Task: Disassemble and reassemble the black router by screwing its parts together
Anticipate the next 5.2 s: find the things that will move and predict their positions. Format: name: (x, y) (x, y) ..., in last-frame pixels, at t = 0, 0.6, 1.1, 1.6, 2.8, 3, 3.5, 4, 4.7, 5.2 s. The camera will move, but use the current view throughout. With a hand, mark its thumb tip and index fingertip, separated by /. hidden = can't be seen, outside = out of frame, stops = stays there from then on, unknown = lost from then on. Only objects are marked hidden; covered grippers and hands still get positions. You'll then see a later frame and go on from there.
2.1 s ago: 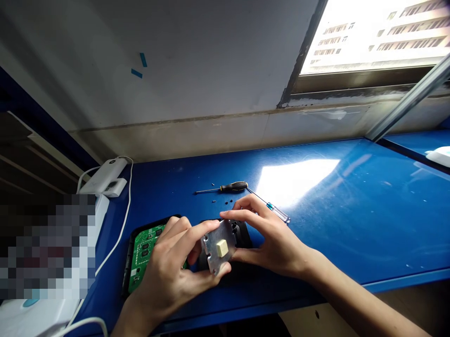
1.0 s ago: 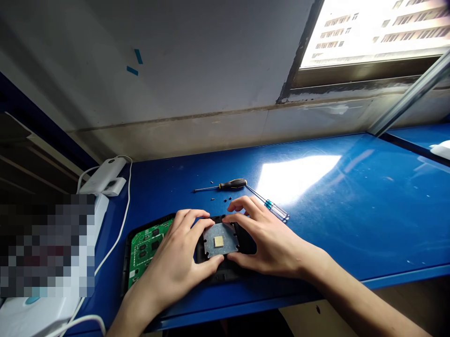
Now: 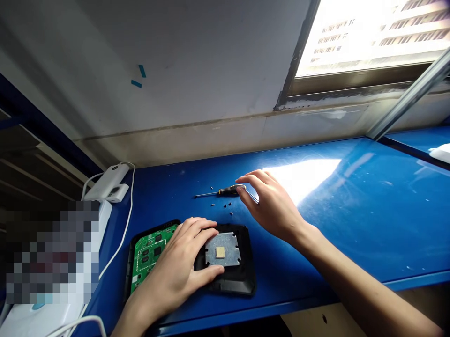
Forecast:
black and yellow screwdriver: (225, 191) (225, 191) (225, 192) (225, 190) (235, 186) (242, 185) (247, 192) stops
small black screw: (194, 197) (194, 197) (194, 197) (194, 195) (208, 211) (217, 216) (232, 229) stops
left hand: (217, 261)/(221, 238) (215, 263)/(223, 236) (214, 265)/(224, 235) (217, 269)/(225, 237) (214, 260)/(219, 235) (212, 255)/(213, 234) (216, 258)/(215, 231) (219, 270)/(229, 231) stops
right hand: (240, 188)/(236, 185) (238, 193)/(235, 184) (240, 197)/(235, 184) (237, 192)/(235, 187) (248, 171)/(244, 174) (256, 162)/(251, 168) (250, 167)/(250, 174) stops

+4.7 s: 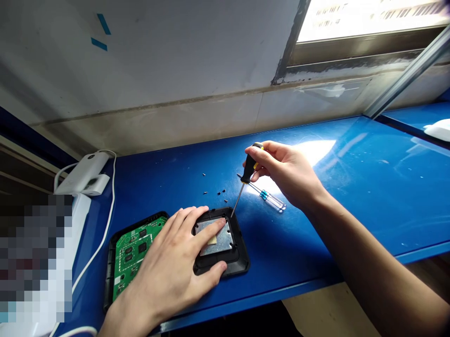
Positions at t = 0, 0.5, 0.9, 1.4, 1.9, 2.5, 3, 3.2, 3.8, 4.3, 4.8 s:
black and yellow screwdriver: (245, 178) (243, 178) (243, 177) (240, 181) (228, 191) (228, 191) (221, 196) (217, 197) (221, 194) (211, 199) (220, 198)
small black screw: (231, 219) (229, 218) (226, 217) (225, 219) (219, 221) (222, 221) (217, 223) (214, 223) (204, 224) (199, 222) (196, 223)
left hand: (214, 256)/(224, 222) (213, 256)/(223, 222) (214, 256)/(224, 222) (213, 256)/(223, 224) (213, 255)/(219, 224) (213, 279)/(206, 216) (216, 278)/(207, 216) (218, 278)/(208, 216) (221, 281)/(209, 219) stops
right hand: (244, 147)/(248, 158) (243, 148)/(247, 159) (244, 150)/(245, 159) (243, 154)/(239, 151) (245, 180)/(230, 153) (218, 183)/(216, 166) (222, 182)/(208, 164) (234, 179)/(206, 156) (243, 175)/(227, 158) (234, 180)/(213, 162) (252, 173)/(225, 157)

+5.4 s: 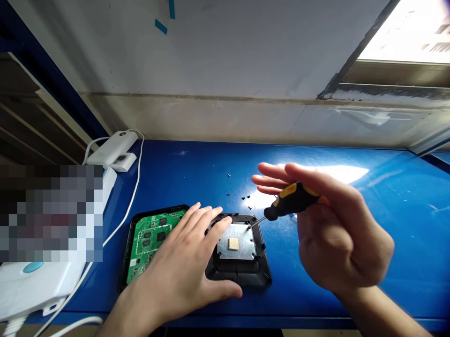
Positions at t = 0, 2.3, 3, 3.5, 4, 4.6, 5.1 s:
right hand: (305, 203)/(294, 169) (285, 208)/(297, 178) (275, 213)/(302, 183) (296, 205)/(318, 179) (311, 205)/(296, 176) (304, 196)/(294, 167) (313, 192)/(295, 169)

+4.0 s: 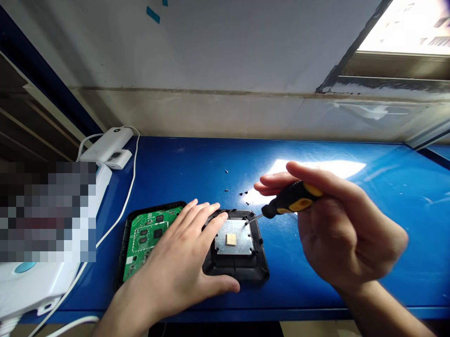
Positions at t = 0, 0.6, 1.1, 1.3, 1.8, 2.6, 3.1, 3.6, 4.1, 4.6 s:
black and yellow screwdriver: (270, 210) (270, 205) (273, 206) (269, 206) (279, 206) (270, 204) (278, 205) (305, 176) (295, 171) (295, 173)
small black screw: (240, 194) (240, 194) (240, 194) (240, 194) (240, 194) (240, 194) (240, 194) (240, 194) (274, 167) (272, 165)
left hand: (236, 287)/(226, 216) (234, 285)/(225, 217) (234, 285)/(225, 217) (233, 285)/(225, 218) (231, 282)/(224, 215) (226, 271)/(224, 216) (228, 274)/(225, 216) (220, 275)/(224, 218) (205, 266)/(222, 219) (207, 266)/(224, 217)
right hand: (310, 198)/(294, 168) (302, 189)/(292, 159) (311, 185)/(293, 160) (286, 191)/(287, 158) (310, 191)/(299, 159) (266, 191)/(262, 173) (277, 194)/(279, 160) (311, 182)/(343, 152) (296, 180)/(316, 157) (298, 184)/(325, 159)

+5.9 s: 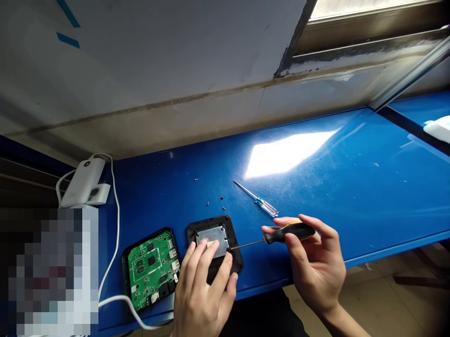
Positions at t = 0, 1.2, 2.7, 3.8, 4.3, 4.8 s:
black and yellow screwdriver: (271, 238) (273, 237) (259, 227) (232, 258) (230, 256) (228, 270)
left hand: (227, 270)/(231, 256) (225, 267)/(230, 253) (224, 267)/(230, 254) (219, 270)/(201, 235) (217, 268)/(192, 223) (218, 267)/(196, 225)
right hand: (289, 234)/(299, 219) (293, 234)/(306, 217) (272, 222)/(282, 194) (248, 270)/(222, 258) (253, 271)/(227, 244) (249, 304)/(231, 270)

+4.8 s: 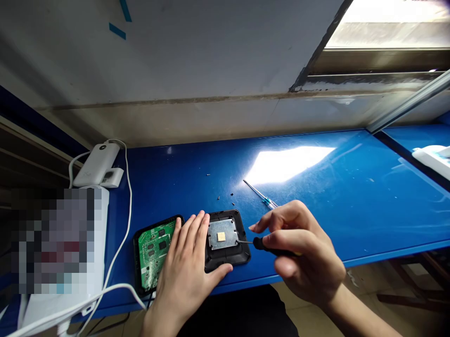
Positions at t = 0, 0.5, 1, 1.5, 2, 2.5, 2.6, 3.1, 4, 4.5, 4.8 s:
black and yellow screwdriver: (259, 242) (242, 241) (239, 243) (241, 249) (249, 243) (251, 243) (251, 242) (250, 244) (249, 243) (251, 247) (252, 252)
small black screw: (238, 241) (226, 244) (221, 244) (221, 247) (225, 247) (227, 246) (228, 246) (227, 246) (226, 245) (231, 254) (235, 264)
right hand: (282, 267)/(260, 244) (268, 229)/(257, 243) (263, 249)/(244, 240) (271, 277)/(250, 238) (273, 246)/(264, 226) (280, 249)/(274, 230) (278, 246)/(275, 229) (276, 245)/(274, 233) (281, 252)/(272, 227) (274, 247)/(264, 221) (252, 243)/(260, 228)

